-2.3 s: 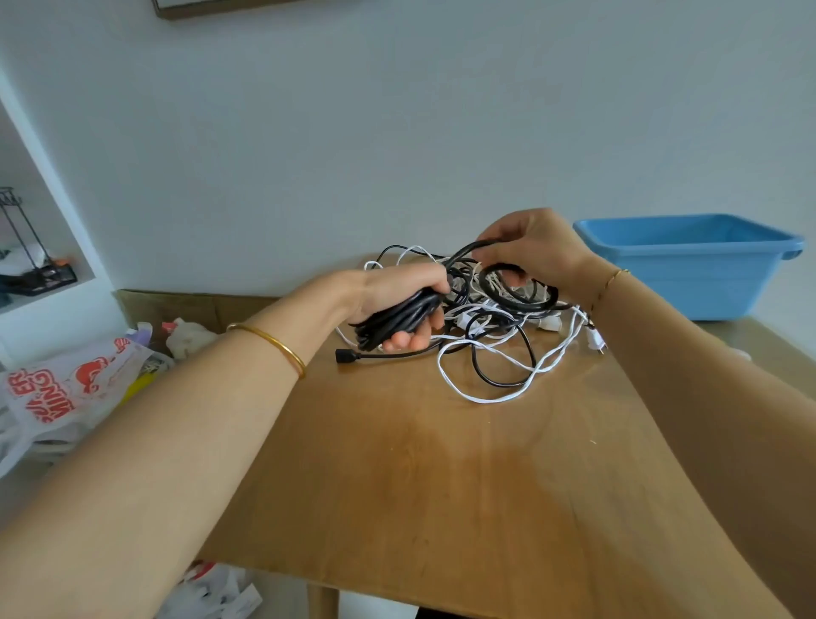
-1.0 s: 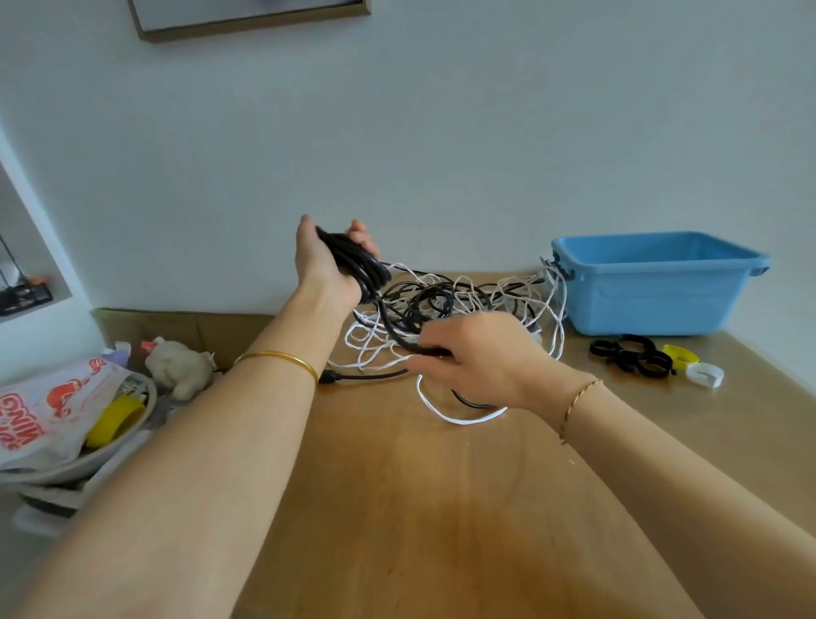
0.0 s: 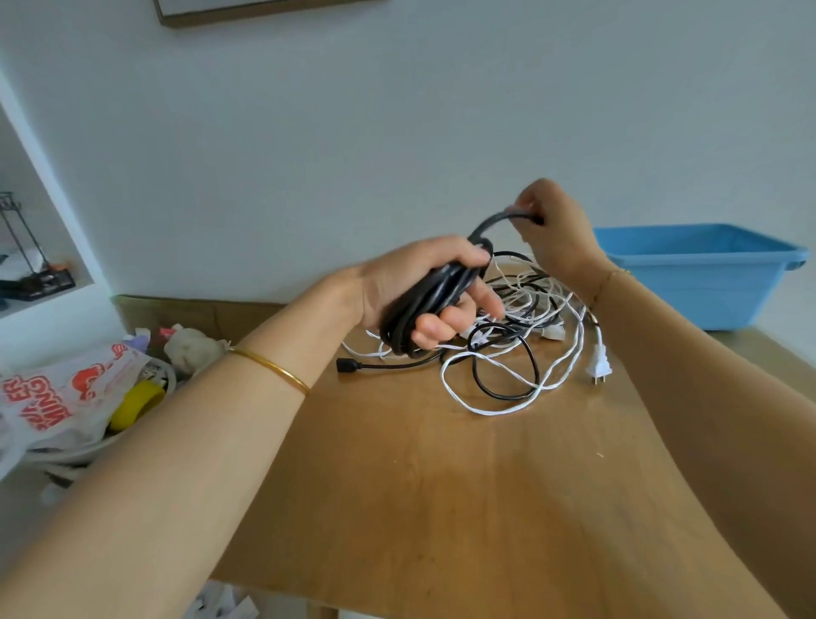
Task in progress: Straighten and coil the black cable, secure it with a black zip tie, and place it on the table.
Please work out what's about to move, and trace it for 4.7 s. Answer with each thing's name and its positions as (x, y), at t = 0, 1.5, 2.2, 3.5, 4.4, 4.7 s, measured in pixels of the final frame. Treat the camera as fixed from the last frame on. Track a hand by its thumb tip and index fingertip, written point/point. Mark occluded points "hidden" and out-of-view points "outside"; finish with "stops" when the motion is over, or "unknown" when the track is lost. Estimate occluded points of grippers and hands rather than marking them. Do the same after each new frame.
thick black HDMI cable: (431, 296) (403, 245) (395, 218) (407, 288) (389, 297) (399, 283)
left hand: (491, 263)/(498, 317) (384, 179)/(411, 200) (450, 218)/(427, 232) (465, 265)/(453, 293) (438, 263)/(433, 296) (443, 234)/(457, 281)
right hand: (509, 206)/(516, 208) (444, 338)/(463, 348) (495, 279)/(482, 274) (482, 299)/(489, 283) (466, 241)/(458, 239) (466, 208)/(453, 212)

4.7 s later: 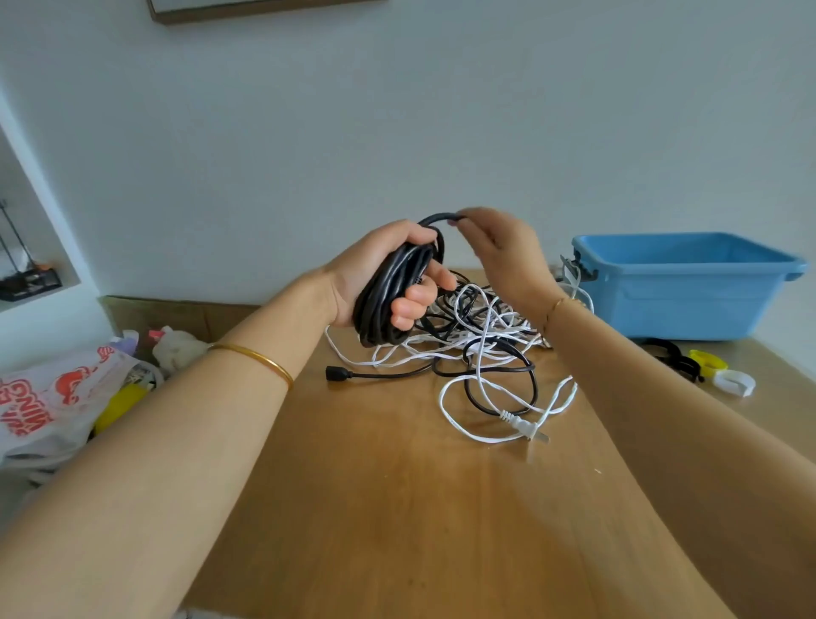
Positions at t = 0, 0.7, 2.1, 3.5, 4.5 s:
thick black HDMI cable: (393, 291) (503, 322) (613, 399) (579, 360) (569, 346)
black strap tie: hidden hidden hidden (682, 342) (593, 334)
left hand: (438, 241)/(452, 290) (511, 268)/(543, 303) (614, 350)/(620, 338) (563, 289)/(562, 314) (546, 272)/(548, 300)
right hand: (463, 214)/(449, 218) (519, 303)/(509, 298) (624, 362)/(627, 364) (697, 355)/(687, 352) (595, 342)/(582, 342)

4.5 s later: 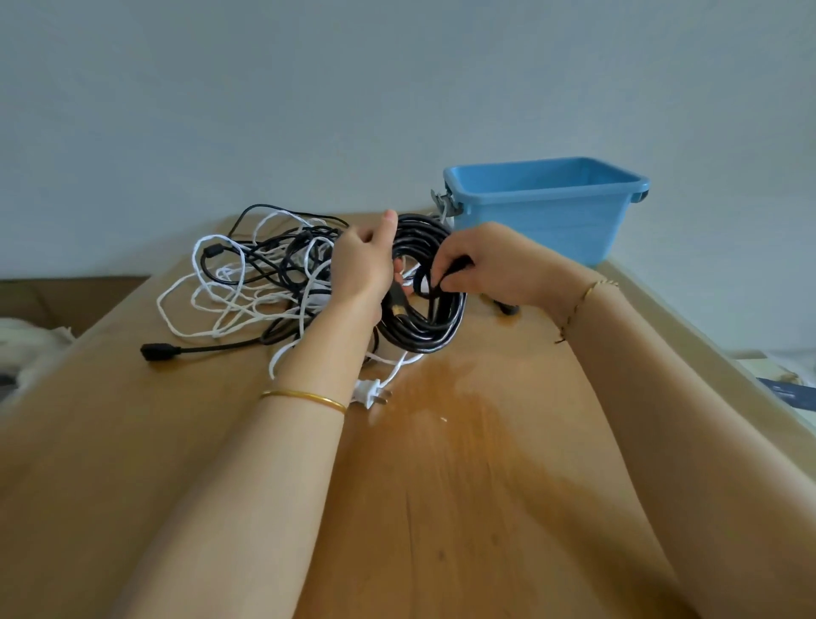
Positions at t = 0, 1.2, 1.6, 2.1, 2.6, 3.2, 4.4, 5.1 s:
thick black HDMI cable: (421, 287) (393, 261) (392, 256) (392, 258) (394, 263) (411, 259) (406, 253) (418, 254)
black strap tie: (440, 272) hidden (416, 210) (420, 215) (434, 221) (446, 212) (456, 203) hidden
left hand: (388, 205)/(394, 237) (413, 190)/(418, 238) (401, 194)/(417, 210) (411, 193)/(423, 232) (425, 206)/(424, 234) (427, 221)/(431, 239) (436, 223)/(445, 227) (451, 243)/(432, 224)
right hand: (442, 280)/(430, 281) (440, 263)/(443, 254) (426, 220)/(437, 214) (426, 223)/(433, 217) (422, 225)/(433, 218) (445, 201)/(445, 204) (434, 202)/(440, 209) (446, 203)/(456, 186)

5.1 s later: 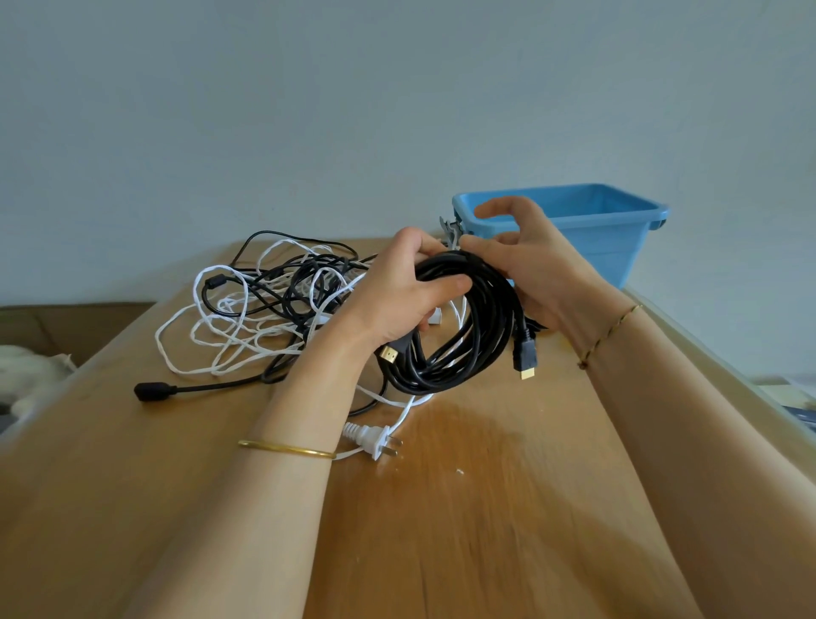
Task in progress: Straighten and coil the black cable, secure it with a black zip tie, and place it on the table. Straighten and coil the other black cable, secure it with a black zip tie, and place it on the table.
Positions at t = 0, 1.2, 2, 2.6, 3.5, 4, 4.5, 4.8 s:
thick black HDMI cable: (451, 323) (477, 353) (606, 547) (555, 577) (555, 577) (562, 510) (584, 501) (602, 513)
black strap tie: hidden hidden hidden hidden hidden (516, 386) (518, 390) (531, 397)
white power cord with plug: (315, 313) (315, 313) (368, 361) (320, 369) (291, 381) (332, 410) stops
left hand: (466, 278)/(446, 258) (468, 269)/(447, 260) (341, 320)/(359, 312) (296, 358)/(309, 329) (400, 312)/(401, 300) (447, 410)/(440, 418) (444, 415)/(463, 402) (465, 411)/(475, 403)
right hand: (460, 236)/(471, 218) (473, 215)/(479, 273) (513, 363)/(547, 372) (354, 445)/(384, 404) (398, 422)/(404, 417) (501, 327)/(473, 334) (531, 362)/(526, 365) (542, 424)/(537, 388)

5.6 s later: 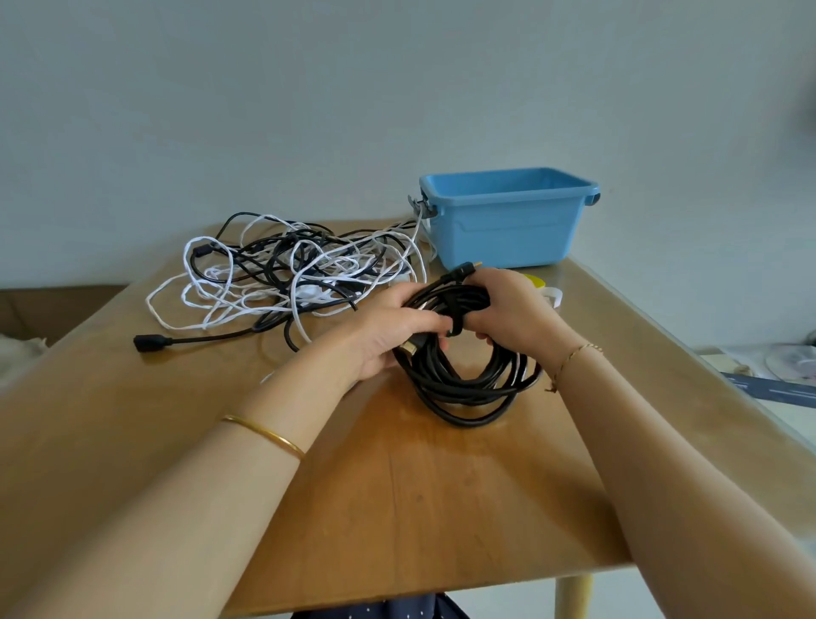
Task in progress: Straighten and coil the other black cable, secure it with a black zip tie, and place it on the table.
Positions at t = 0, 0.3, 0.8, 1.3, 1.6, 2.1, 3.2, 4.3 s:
thick black HDMI cable: (468, 354) (467, 349) (453, 339) (447, 331) (443, 342) (453, 323) (443, 324) (433, 324)
black strap tie: (456, 310) (457, 301) (450, 296) (448, 290) (436, 298) (453, 286) (432, 283) (421, 266)
left hand: (451, 329)/(449, 297) (434, 336)/(462, 286) (445, 315)/(448, 277) (416, 262)/(433, 262) (403, 231)/(425, 246) (409, 258)/(433, 261) (409, 302)/(428, 261) (405, 250)/(422, 261)
right hand: (459, 314)/(458, 299) (451, 325)/(444, 303) (454, 299)/(445, 279) (456, 299)/(459, 275) (445, 311)/(446, 293) (464, 290)/(466, 273) (442, 280)/(481, 208) (432, 284)/(434, 281)

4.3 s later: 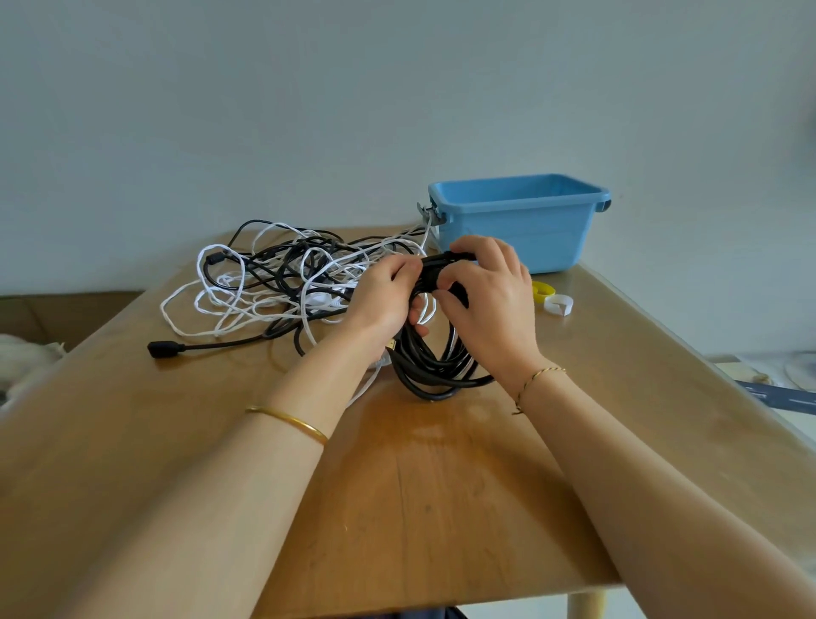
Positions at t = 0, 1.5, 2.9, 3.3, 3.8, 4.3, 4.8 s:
thick black HDMI cable: (441, 334) (436, 312) (433, 331) (455, 321) (446, 328) (459, 333) (442, 315)
black strap tie: (430, 274) hidden hidden hidden hidden hidden (522, 340)
left hand: (413, 258)/(430, 269) (407, 250)/(430, 258) (426, 245)/(424, 296) (423, 298)/(441, 283) (435, 301)/(444, 255) (466, 234)/(458, 279) (423, 242)/(431, 261)
right hand: (441, 292)/(443, 289) (446, 284)/(454, 278) (427, 283)/(450, 289) (449, 275)/(477, 288) (452, 279)/(457, 258) (480, 284)/(492, 279) (556, 283)/(532, 280)

